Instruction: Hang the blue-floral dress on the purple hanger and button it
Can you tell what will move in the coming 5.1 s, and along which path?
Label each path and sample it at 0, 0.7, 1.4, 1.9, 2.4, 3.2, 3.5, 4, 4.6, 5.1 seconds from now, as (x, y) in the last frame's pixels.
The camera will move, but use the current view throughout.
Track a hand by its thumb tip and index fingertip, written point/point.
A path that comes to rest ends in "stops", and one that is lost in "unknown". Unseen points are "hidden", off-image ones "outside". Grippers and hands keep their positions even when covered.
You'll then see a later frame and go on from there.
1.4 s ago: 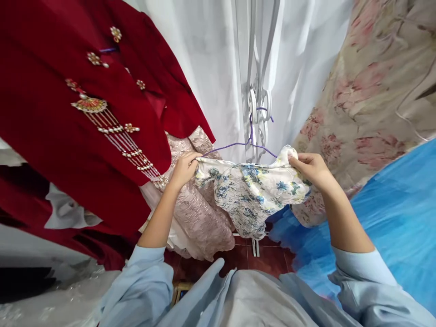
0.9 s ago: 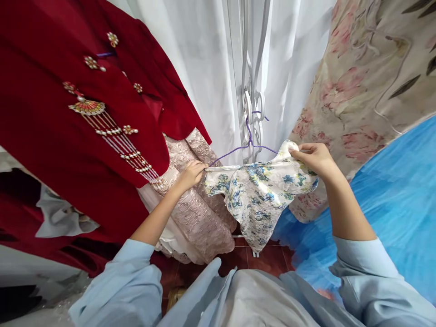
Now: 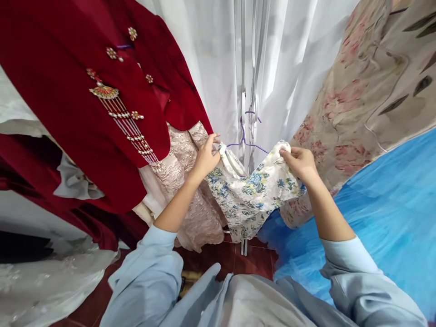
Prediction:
white dress with blue floral print: (251, 195) (248, 241) (232, 208) (231, 194) (236, 189) (247, 195) (242, 194) (239, 188) (254, 202) (249, 239)
purple wire hanger: (245, 151) hidden hidden (229, 154) (236, 153) stops
right hand: (280, 152)/(281, 159) (241, 204)/(238, 207) (257, 217)/(252, 218) (230, 199)/(232, 204) (237, 206)/(238, 212) (252, 154)/(257, 162) (251, 160)/(253, 165) (235, 190)/(236, 194) (249, 209)/(250, 213) (255, 223)/(255, 229)

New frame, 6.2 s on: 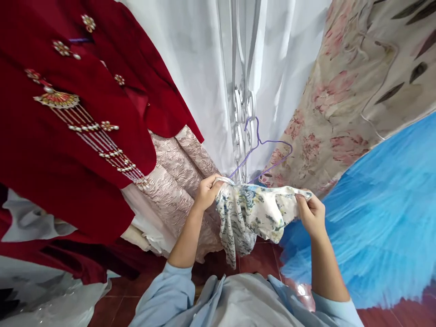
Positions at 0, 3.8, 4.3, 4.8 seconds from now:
white dress with blue floral print: (253, 211) (198, 227) (241, 206) (249, 204)
right hand: (297, 195)/(293, 198) (267, 213)/(265, 215) (289, 229)/(286, 231) (265, 221)/(262, 219)

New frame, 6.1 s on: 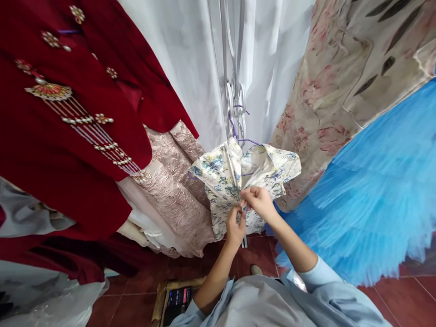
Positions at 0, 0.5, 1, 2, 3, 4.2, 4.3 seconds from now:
white dress with blue floral print: (242, 183) (253, 184) (245, 187) (252, 183) (262, 203) (257, 229) (258, 228)
left hand: (243, 212)/(244, 211) (241, 198)/(242, 194) (236, 143)/(236, 148) (207, 194)/(213, 198) (248, 208)/(254, 206) (244, 226)/(241, 217) (234, 225)/(231, 220)
right hand: (240, 189)/(243, 198) (245, 152)/(246, 161) (240, 162)/(243, 168) (250, 199)/(253, 206) (256, 210)/(253, 200) (266, 209)/(265, 214) (271, 205)/(269, 209)

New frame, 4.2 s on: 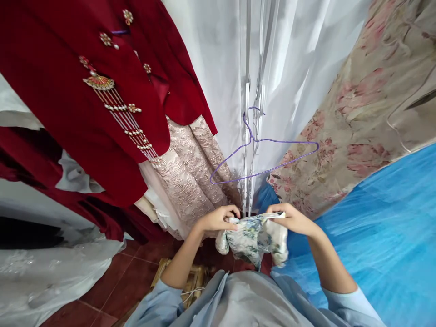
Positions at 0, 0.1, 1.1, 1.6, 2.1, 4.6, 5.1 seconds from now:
white dress with blue floral print: (252, 238) (254, 237) (229, 203) (224, 189) (221, 198) (229, 206) (229, 201)
purple wire hanger: (258, 156) (258, 156) (249, 156) (247, 157) (245, 159) hidden hidden
left hand: (240, 231)/(240, 221) (230, 227)/(229, 221) (207, 167)/(212, 177) unknown
right hand: (266, 220)/(265, 224) (272, 217)/(269, 221) (257, 183)/(253, 183) (248, 190)/(247, 192) (248, 189)/(245, 191) (235, 259)/(226, 235) (258, 227)/(249, 224)

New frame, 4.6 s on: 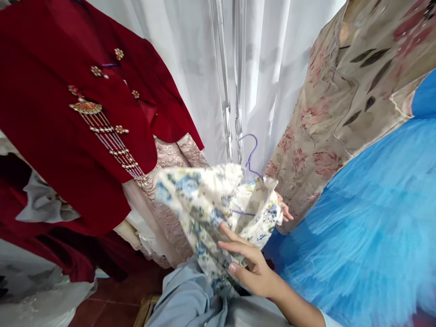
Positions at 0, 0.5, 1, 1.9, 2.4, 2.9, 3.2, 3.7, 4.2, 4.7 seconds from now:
white dress with blue floral print: (218, 216) (218, 212) (214, 204) (227, 201) (240, 199) (228, 200) (224, 205) (229, 192) (230, 196) (225, 233)
right hand: (228, 269)/(217, 244) (248, 234)/(239, 233) (220, 217)/(226, 216) (230, 220)/(235, 228) (239, 205)/(240, 209) (239, 163)/(243, 171) (236, 168)/(242, 176) (229, 190)/(234, 196) (224, 206)/(226, 211) (231, 217)/(230, 218)

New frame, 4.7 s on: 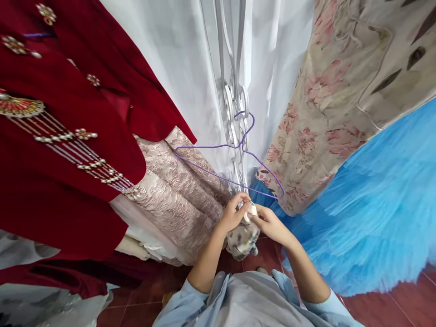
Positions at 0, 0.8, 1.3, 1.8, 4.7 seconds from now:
white dress with blue floral print: (243, 234) (276, 211) (240, 196) (239, 189) (236, 202)
purple wire hanger: (235, 165) (235, 165) (236, 157) (235, 151) (240, 159)
left hand: (251, 206)/(252, 202) (248, 223)/(247, 221) (181, 181)/(186, 179) (180, 164)/(181, 148) (224, 215)/(236, 208)
right hand: (246, 216)/(245, 216) (280, 164)/(279, 165) (276, 165)/(276, 168) (276, 163)/(273, 166) (246, 211)/(248, 208)

